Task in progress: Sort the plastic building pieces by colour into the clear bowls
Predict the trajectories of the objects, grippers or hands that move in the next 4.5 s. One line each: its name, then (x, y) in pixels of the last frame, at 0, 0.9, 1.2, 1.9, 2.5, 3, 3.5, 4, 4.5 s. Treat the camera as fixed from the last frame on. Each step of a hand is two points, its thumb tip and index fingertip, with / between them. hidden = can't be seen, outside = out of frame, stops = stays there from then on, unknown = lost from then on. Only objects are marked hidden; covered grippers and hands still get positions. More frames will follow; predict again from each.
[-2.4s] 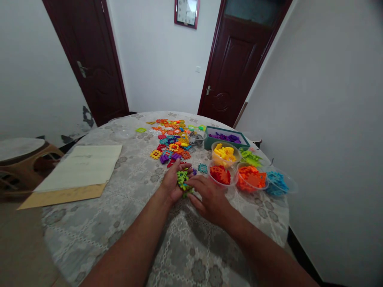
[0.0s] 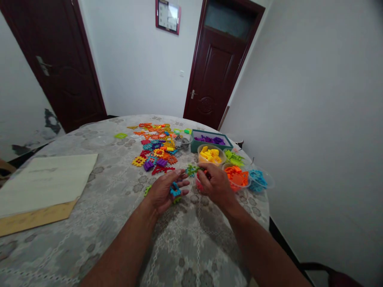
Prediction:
lime green toothed piece: (193, 170) (229, 151) hidden hidden hidden hidden hidden hidden hidden
blue square piece: (175, 191) (173, 188) (172, 188) (185, 178) (257, 165) hidden hidden hidden hidden
orange ribbed piece: hidden hidden hidden hidden (157, 205) (157, 205) (164, 199) (164, 199) hidden
left hand: (182, 172)/(183, 172) (180, 172)/(180, 172) (173, 168)/(179, 171) (168, 164)/(179, 168) (159, 162)/(164, 163) (164, 207)/(155, 181) (171, 206)/(166, 178) (169, 200)/(167, 178) (167, 199)/(170, 181)
right hand: (201, 171)/(197, 165) (233, 153)/(234, 150) (233, 152)/(232, 152) (193, 182)/(189, 178) (263, 166)/(259, 162) (221, 205)/(212, 197) (167, 177)/(175, 167) (166, 178)/(170, 172) (171, 186)/(168, 177)

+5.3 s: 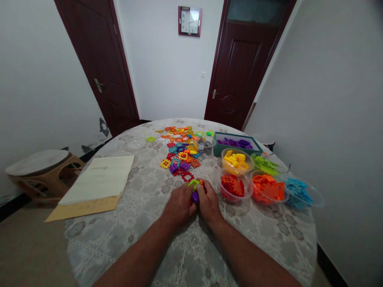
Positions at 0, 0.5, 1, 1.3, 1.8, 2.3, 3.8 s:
blue gear piece: hidden hidden hidden hidden (177, 182) (185, 174) (199, 184)
lime green gear piece: hidden hidden hidden hidden hidden (181, 186) (191, 193)
orange ribbed piece: hidden hidden hidden (180, 194) (163, 182) hidden hidden
purple ribbed piece: (196, 196) (195, 197) (195, 205) stops
left hand: (194, 202)/(197, 187) (189, 201)/(195, 185) (190, 198)/(193, 184) (189, 190)/(190, 181) (177, 178)/(172, 174) (184, 174)/(179, 167) (196, 180)/(195, 170)
right hand: (199, 185)/(195, 181) (199, 184)/(195, 181) (199, 183)/(195, 180) (201, 180)/(196, 179) (202, 180)/(199, 176) (206, 178)/(200, 176) (217, 181)/(214, 177)

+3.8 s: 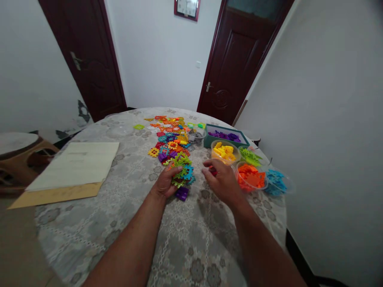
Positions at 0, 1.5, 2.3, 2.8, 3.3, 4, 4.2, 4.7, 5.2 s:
blue gear piece: (187, 172) (276, 168) hidden hidden hidden hidden hidden hidden hidden
lime green flat piece: hidden hidden (187, 162) (191, 161) (195, 163) hidden hidden hidden hidden
lime green open frame piece: hidden hidden hidden hidden (187, 166) (189, 166) (191, 168) (192, 169) (263, 151)
lime green square lattice piece: hidden (180, 167) (182, 174) (186, 176) (184, 177) (185, 177) (186, 179) (187, 181) (186, 178)
lime green gear piece: (179, 181) (179, 179) (181, 185) (182, 186) stops
left hand: (184, 168)/(184, 159) (185, 168)/(184, 160) (189, 171)/(188, 163) (190, 173)/(191, 164) (190, 175)/(189, 167) (190, 175)/(190, 167) (191, 176)/(191, 169) stops
right hand: (205, 170)/(203, 166) (276, 170)/(279, 162) (210, 169)/(205, 160) (197, 166)/(195, 164) (204, 167)/(199, 161) (270, 154)/(266, 152) (253, 154)/(249, 151) (200, 170)/(196, 168) (271, 149)/(268, 147)

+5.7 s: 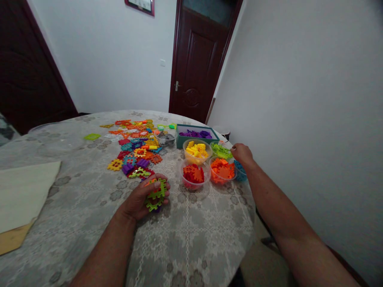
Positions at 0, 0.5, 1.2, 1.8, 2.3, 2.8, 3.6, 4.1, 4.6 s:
lime green square lattice piece: (157, 190) (157, 186) (183, 165) (230, 151) hidden hidden hidden hidden hidden
lime green gear piece: (154, 203) (156, 201) (154, 198) (154, 197) (154, 196) (152, 194) (152, 190) (152, 188) (156, 190)
orange ribbed piece: hidden (157, 185) (152, 184) (152, 184) (151, 184) (148, 182) (146, 181) (144, 181) (149, 181)
left hand: (163, 185)/(164, 180) (152, 174)/(164, 178) (147, 169)/(161, 177) (148, 168)/(160, 176) (144, 167)/(159, 175) (140, 165)/(156, 175) unknown
right hand: (233, 150)/(233, 149) (208, 154)/(205, 152) (187, 172)/(184, 163) (238, 152)/(233, 148) (199, 189)/(196, 163) outside (191, 173)/(162, 180) (167, 192)/(162, 182) (163, 193)/(157, 189)

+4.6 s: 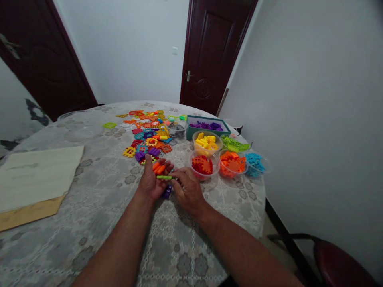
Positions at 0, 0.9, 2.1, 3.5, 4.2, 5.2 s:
lime green gear piece: (165, 177) (243, 143) hidden hidden hidden hidden
orange ribbed piece: (159, 168) (164, 162) (223, 158) hidden hidden hidden
dark purple square piece: hidden hidden hidden (158, 172) (158, 172) (167, 177)
lime green gear piece: (148, 160) (148, 160) (148, 160) (148, 160) (148, 160) (163, 186)
bunch of red, orange and yellow pieces: hidden (153, 145) (153, 145) (153, 145) (153, 146) (165, 158)
left hand: (148, 153)/(163, 160) (168, 161)/(163, 159) (174, 166)/(174, 160) (143, 160)/(143, 159) (153, 145)/(141, 139) (161, 170)/(154, 167)
right hand: (172, 181)/(166, 176) (249, 142)/(248, 140) (219, 166)/(220, 152) (114, 283)/(131, 263) (158, 199)/(167, 175) (161, 193)/(167, 176)

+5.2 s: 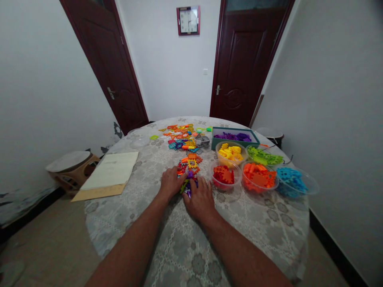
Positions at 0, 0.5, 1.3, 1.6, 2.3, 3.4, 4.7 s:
lime green gear piece: (184, 185) (184, 182) (183, 177) (180, 170) (196, 176) (268, 157) hidden
yellow square lattice piece: hidden hidden hidden (182, 185) (190, 192) (181, 179) (184, 183)
purple ribbed piece: hidden hidden (182, 186) (179, 182) (185, 188) (177, 179) (182, 182)
left hand: (186, 173)/(181, 171) (191, 181)/(184, 175) (186, 174)/(185, 170) (184, 167)/(185, 165) (195, 172)/(195, 169) (184, 167)/(184, 163) (186, 165)/(190, 163)
right hand: (185, 193)/(191, 179) (188, 192)/(191, 179) (190, 192)/(193, 180) (191, 190)/(194, 179) (197, 176)/(198, 170) (277, 162)/(278, 158) (187, 174)/(183, 164)

